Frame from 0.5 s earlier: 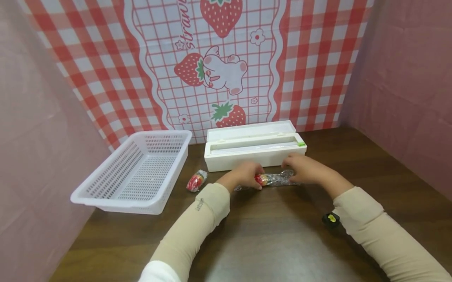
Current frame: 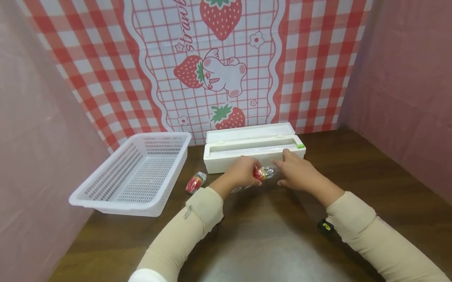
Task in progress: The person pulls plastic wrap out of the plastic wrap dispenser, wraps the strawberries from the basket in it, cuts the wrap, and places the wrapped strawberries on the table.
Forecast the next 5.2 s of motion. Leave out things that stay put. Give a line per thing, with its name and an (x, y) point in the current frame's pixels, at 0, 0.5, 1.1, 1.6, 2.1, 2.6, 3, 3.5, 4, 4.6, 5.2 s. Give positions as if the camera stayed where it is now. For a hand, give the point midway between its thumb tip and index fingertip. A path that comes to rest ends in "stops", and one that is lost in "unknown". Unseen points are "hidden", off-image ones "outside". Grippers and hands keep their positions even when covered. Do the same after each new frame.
plastic-wrapped strawberry: (261, 173) (259, 165) (259, 162) (259, 165) (261, 163) (260, 164) (260, 164) (257, 166) (255, 168) (251, 169) (252, 177)
left hand: (264, 176) (264, 168) (265, 162) (265, 165) (254, 162) (254, 161) (256, 159) (260, 160) (261, 163) (257, 164) (255, 176)
right hand: (279, 173) (274, 165) (266, 161) (264, 167) (266, 163) (265, 164) (266, 163) (262, 163) (264, 159) (263, 166) (266, 172)

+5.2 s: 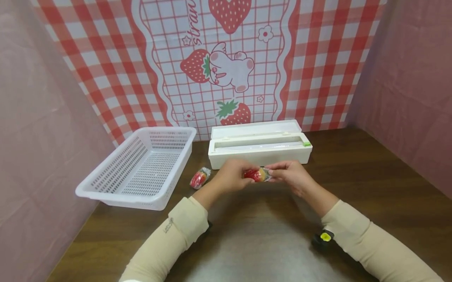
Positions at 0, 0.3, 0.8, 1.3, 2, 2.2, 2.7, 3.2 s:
plastic-wrapped strawberry: (257, 175) (255, 174) (250, 175) (244, 177) (233, 183) (227, 184) (214, 182) (209, 185)
left hand: (261, 174) (258, 175) (254, 176) (248, 178) (236, 183) (231, 184) (217, 183) (210, 186)
right hand: (271, 170) (269, 169) (269, 168) (269, 171) (274, 176) stops

